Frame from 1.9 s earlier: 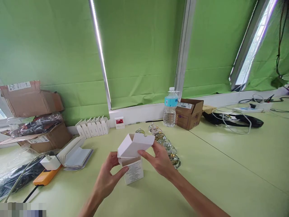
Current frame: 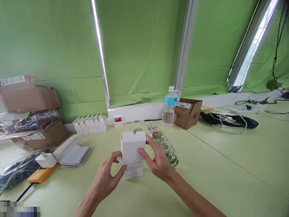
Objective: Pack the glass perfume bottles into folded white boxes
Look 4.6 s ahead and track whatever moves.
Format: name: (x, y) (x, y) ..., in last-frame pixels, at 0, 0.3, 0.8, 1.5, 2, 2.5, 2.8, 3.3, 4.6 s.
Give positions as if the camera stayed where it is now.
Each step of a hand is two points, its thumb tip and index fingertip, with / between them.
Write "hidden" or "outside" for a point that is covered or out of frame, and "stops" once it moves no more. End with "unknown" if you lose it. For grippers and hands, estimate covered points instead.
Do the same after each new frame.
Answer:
white perfume box with green picture: (134, 169) (134, 169) (134, 169) (134, 168) (130, 165) (127, 161) (117, 150) (116, 148) (115, 148)
white folded cardboard insert: (133, 146) (132, 148) (132, 149) (130, 152) (126, 150) (125, 148) hidden hidden hidden
round glass perfume bottle: (138, 130) (138, 130) (138, 130) (138, 130) (138, 130) (138, 130) (138, 130) (138, 130) (132, 148)
left hand: (124, 166)/(124, 157) (124, 166)/(126, 159) (125, 165)/(121, 153) (124, 165)/(122, 150) (121, 161)/(116, 147) (125, 165)/(124, 157) (117, 159)/(114, 152) (114, 159)/(112, 152) (111, 155)/(105, 145)
right hand: (141, 149)/(138, 137) (140, 150)/(137, 137) (141, 152)/(140, 137) (141, 150)/(139, 141) (138, 153)/(134, 151) (137, 153)/(134, 149) (133, 159)/(131, 158) (134, 157)/(135, 143) (132, 149)/(137, 138)

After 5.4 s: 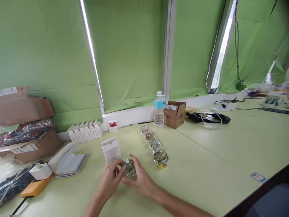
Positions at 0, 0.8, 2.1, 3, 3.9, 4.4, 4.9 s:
round glass perfume bottle: (129, 169) (128, 165) (123, 166) (122, 166) (124, 166) stops
silver perfume cap: hidden (133, 177) (133, 177) (133, 177) (133, 172) (131, 154) (129, 157)
left hand: (126, 166)/(126, 166) (127, 170)/(125, 167) (126, 170)/(125, 167) (126, 170)/(125, 167) (125, 170)/(126, 166) (126, 174)/(128, 167) (126, 174)/(128, 168)
right hand: (125, 178)/(131, 154) (138, 173)/(136, 173) (127, 159)/(124, 159) (126, 160)/(124, 159) (133, 170)/(131, 170) (131, 158)/(127, 153) (130, 161)/(126, 160)

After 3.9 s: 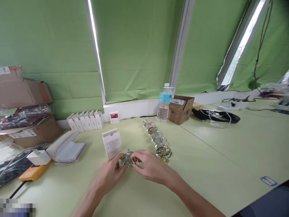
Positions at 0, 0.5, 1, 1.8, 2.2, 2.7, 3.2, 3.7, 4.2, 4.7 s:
white perfume box with green picture: (112, 143) (112, 143) (112, 143) (112, 143) (112, 143) (112, 143) (112, 143) (115, 141) (113, 152) (120, 156)
round glass perfume bottle: (127, 160) (130, 161) (129, 161) (129, 161) (131, 162) (132, 163) (132, 164) (132, 164) (132, 164) (139, 152)
silver perfume cap: (135, 165) (134, 148) (131, 150) (130, 151) (131, 153) (131, 155) (130, 156) (130, 156) (130, 156) (138, 145)
left hand: (126, 163)/(127, 159) (127, 167)/(129, 160) (127, 167)/(129, 161) (128, 167)/(130, 160) (112, 150)/(106, 144) (111, 146)/(102, 137) (116, 151)/(109, 139) (118, 154)/(115, 146) (112, 151)/(99, 146) (118, 156)/(108, 144)
right hand: (135, 164)/(133, 164) (134, 152)/(130, 146) (133, 155)/(128, 153) (131, 157)/(128, 154) (132, 164)/(132, 159) (133, 165)/(134, 163) (133, 167)/(134, 163) (133, 166)/(134, 164) (133, 167)/(135, 165) (140, 155)/(140, 152)

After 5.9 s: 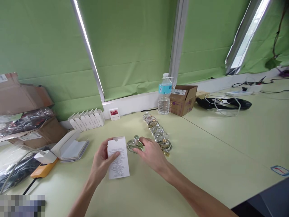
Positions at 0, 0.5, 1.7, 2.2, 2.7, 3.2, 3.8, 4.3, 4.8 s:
white perfume box with green picture: (118, 158) (120, 170) (122, 173) (121, 173) (121, 174) (122, 173) (123, 170) (122, 169) (120, 170)
round glass perfume bottle: (135, 145) (135, 141) (130, 146) (129, 152) (127, 152) (127, 154) (128, 158) hidden hidden
silver perfume cap: (136, 139) (141, 133) (138, 138) (136, 145) (136, 145) (135, 145) (136, 150) hidden hidden
left hand: (119, 151)/(114, 140) (121, 154)/(120, 150) (123, 160)/(117, 157) (123, 162)/(121, 151) (124, 163)/(121, 152) (125, 164)/(123, 151) (128, 166)/(125, 152) (126, 164)/(124, 150) (124, 163)/(121, 150)
right hand: (136, 147)/(137, 145) (137, 142)/(137, 141) (132, 149)/(134, 147) (132, 156)/(129, 147) (134, 153)/(131, 147) (133, 151)/(132, 151) (134, 153)/(132, 155) (132, 154)/(132, 157) (132, 152)/(130, 159)

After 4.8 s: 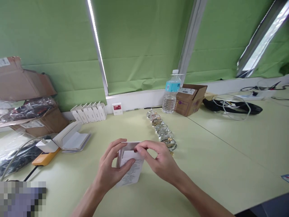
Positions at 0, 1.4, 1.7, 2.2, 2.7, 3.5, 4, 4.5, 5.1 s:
white perfume box with green picture: (130, 166) (127, 164) (128, 167) (126, 168) (127, 168) (125, 165) (123, 162) (126, 154) (126, 149)
left hand: (129, 158)/(127, 145) (123, 153)/(125, 157) (124, 157)/(124, 165) (122, 157)/(123, 151) (121, 158)/(129, 151) (121, 148)/(127, 143) (123, 147)/(124, 144) (115, 146)/(121, 137) (126, 150)/(127, 145)
right hand: (139, 148)/(136, 155) (138, 150)/(134, 148) (133, 156)/(128, 144) (132, 155)/(128, 151) (133, 155)/(126, 150) (133, 153)/(125, 148) (130, 158)/(129, 142) (123, 178)/(125, 143) (132, 158)/(131, 141)

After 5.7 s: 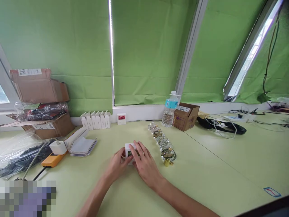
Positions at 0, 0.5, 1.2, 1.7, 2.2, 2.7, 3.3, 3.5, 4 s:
white perfume box with green picture: (130, 153) (131, 131) (130, 119) (128, 118) stops
left hand: (132, 155)/(131, 152) (126, 155)/(124, 150) (124, 151)/(122, 148) (125, 153)/(124, 150) (126, 155)/(125, 150) (126, 155)/(125, 150) (119, 142)/(120, 144) (118, 141)/(119, 145) (118, 142)/(119, 147)
right hand: (138, 158)/(130, 145) (137, 136)/(132, 125) (133, 125)/(130, 115) (130, 124)/(128, 113) (128, 124)/(130, 113) (127, 124)/(130, 115) (124, 118)/(122, 115) (116, 119)/(114, 117) (108, 123)/(106, 119)

